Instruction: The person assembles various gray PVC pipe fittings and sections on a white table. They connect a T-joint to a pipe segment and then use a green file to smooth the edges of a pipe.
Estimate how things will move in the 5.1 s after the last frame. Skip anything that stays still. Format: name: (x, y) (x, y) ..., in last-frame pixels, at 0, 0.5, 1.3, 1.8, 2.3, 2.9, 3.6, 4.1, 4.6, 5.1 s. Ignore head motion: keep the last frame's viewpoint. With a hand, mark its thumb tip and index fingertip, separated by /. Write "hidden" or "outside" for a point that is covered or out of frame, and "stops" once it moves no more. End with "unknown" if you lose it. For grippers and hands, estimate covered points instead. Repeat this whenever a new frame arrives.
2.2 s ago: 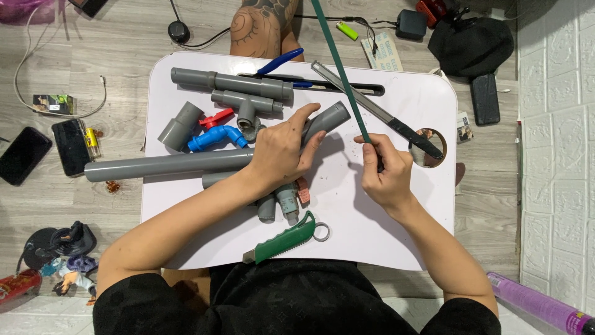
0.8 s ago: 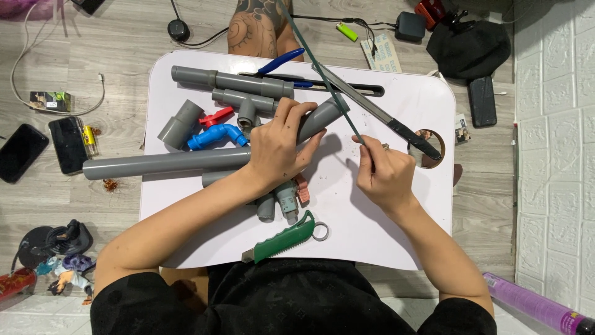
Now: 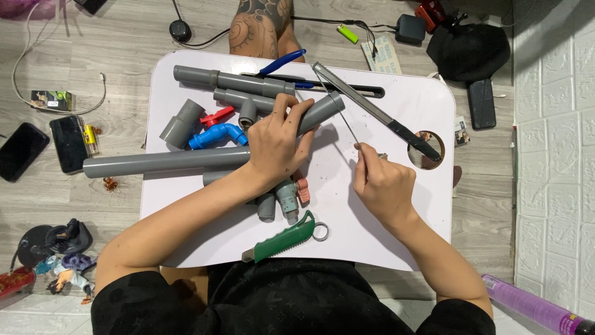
short gray PVC pipe: (307, 119) (316, 135) (295, 109) (294, 110) (303, 132) (352, 73) (295, 108) (292, 120) stops
green hacksaw blade: (335, 104) (332, 94) (321, 86) (330, 92) (377, 83) (386, 70) (335, 82) (327, 91) (327, 91) (321, 91)
left hand: (315, 126)/(310, 100) (323, 135)/(323, 113) (298, 111)/(295, 88) (310, 124)/(294, 93) (284, 122)/(283, 112) (324, 158)/(337, 151) (310, 139)/(295, 100) (313, 128)/(294, 99) (306, 124)/(296, 104) (294, 122)/(300, 113)
right hand: (365, 151)/(361, 146) (363, 146)/(358, 146) (363, 148)/(354, 151) (368, 151)/(357, 151) (399, 158)/(389, 155) (400, 147)/(391, 142) (369, 149)/(359, 150) (369, 157)/(358, 157) (367, 156)/(357, 153) (364, 159)/(356, 150)

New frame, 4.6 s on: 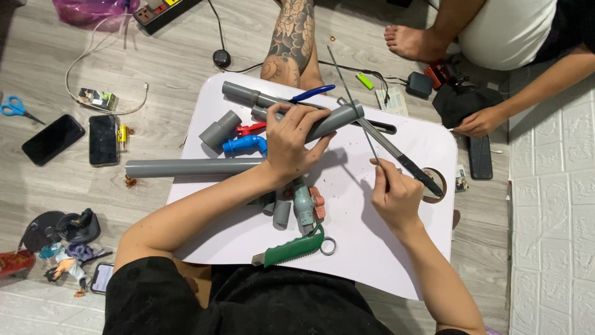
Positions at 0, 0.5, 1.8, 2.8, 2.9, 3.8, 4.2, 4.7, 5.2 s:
short gray PVC pipe: (324, 125) (323, 125) (324, 128) (325, 128) (326, 129) (330, 132) stops
green hacksaw blade: (353, 107) (349, 107) (351, 112) (353, 110) (353, 110) (360, 112) stops
left hand: (335, 128)/(331, 109) (325, 126)/(334, 117) (321, 125)/(335, 126) (331, 133)/(336, 121) (332, 132)/(336, 121) (340, 139)/(338, 120) (339, 141)/(340, 122) stops

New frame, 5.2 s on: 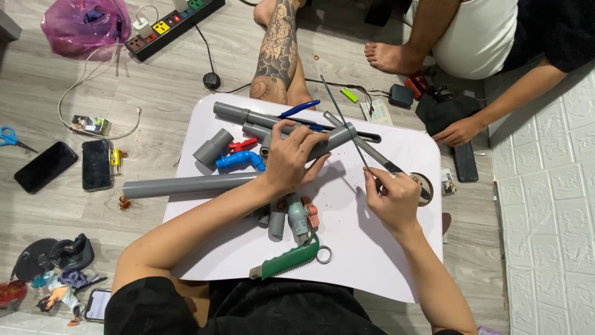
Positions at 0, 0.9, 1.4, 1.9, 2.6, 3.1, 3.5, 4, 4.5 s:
short gray PVC pipe: (318, 144) (319, 145) (320, 143) (320, 144) (316, 144) (312, 132) (321, 151) (297, 120) (300, 122)
left hand: (329, 151)/(329, 134) (327, 149)/(328, 129) (330, 149)/(328, 123) (329, 146)/(331, 127) (319, 148)/(320, 126) (317, 136)/(318, 115) (325, 157)/(331, 137) (301, 126)/(297, 100) (307, 129)/(301, 106)
right hand: (369, 172)/(368, 171) (370, 177)/(370, 154) (371, 182)/(360, 154) (368, 175)/(356, 158) (370, 178)/(356, 158) (370, 176)/(357, 155) (366, 175)/(353, 157) (369, 175)/(364, 160) (372, 176)/(367, 180)

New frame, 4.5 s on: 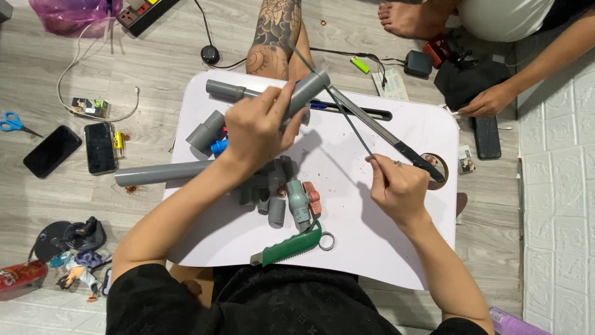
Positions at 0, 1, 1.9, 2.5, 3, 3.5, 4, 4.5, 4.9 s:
short gray PVC pipe: (293, 100) (309, 122) (314, 125) (322, 146) (300, 118) (304, 116) (304, 115) (307, 115) (309, 114)
left hand: (301, 109)/(293, 82) (309, 132)/(308, 106) (317, 132)/(314, 107) (329, 153)/(325, 128) (310, 124)/(300, 97) (312, 122)/(302, 96) (312, 122)/(304, 96) (305, 118)/(313, 97) (302, 118)/(320, 106)

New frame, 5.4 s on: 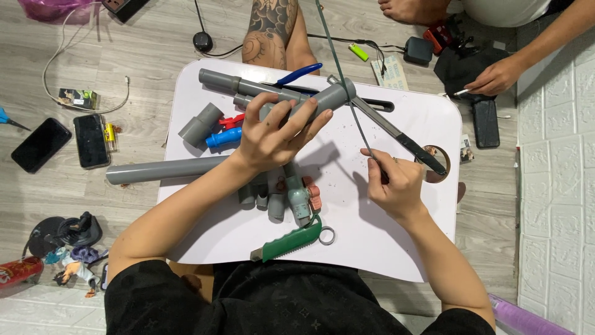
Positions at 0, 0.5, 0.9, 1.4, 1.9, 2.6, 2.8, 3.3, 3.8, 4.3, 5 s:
short gray PVC pipe: (313, 106) (319, 109) (322, 111) (319, 111) (318, 112) (316, 111) (317, 111) (326, 119) (325, 122) (316, 126) (321, 144)
green hacksaw blade: (344, 86) (344, 83) (344, 81) (347, 80) (350, 80) (353, 79) (354, 79) (359, 77) (350, 75) (336, 82) (340, 103)
left hand: (312, 107)/(327, 109) (309, 110)/(331, 104) (310, 112)/(329, 99) (320, 122)/(322, 94) (323, 123)/(322, 96) (316, 111)/(323, 97) (316, 112)/(325, 99) (325, 141)/(329, 115) (318, 129)/(334, 116) (321, 133)/(325, 108) (328, 147)/(316, 130)

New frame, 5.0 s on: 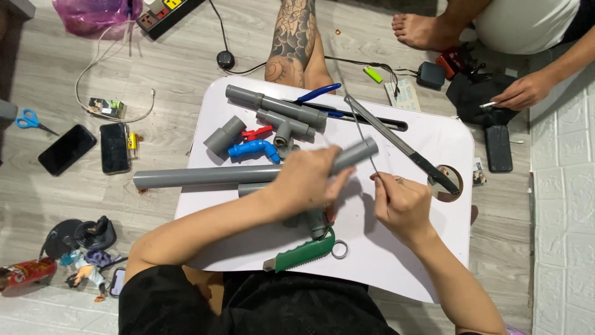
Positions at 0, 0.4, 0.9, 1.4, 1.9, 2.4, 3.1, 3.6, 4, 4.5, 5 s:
short gray PVC pipe: (338, 161) (325, 135) (334, 155) (329, 144) (327, 141) (327, 140) (340, 160) (328, 138) (342, 170) (342, 169) (336, 152)
left hand: (345, 164)/(333, 147) (338, 158)/(326, 144) (342, 168)/(331, 152) (338, 157)/(324, 140) (339, 153)/(321, 133) (336, 151)/(322, 137) (349, 171)/(338, 150) (336, 150)/(323, 131) (349, 182)/(339, 159) (350, 183)/(339, 158) (340, 168)/(330, 148)

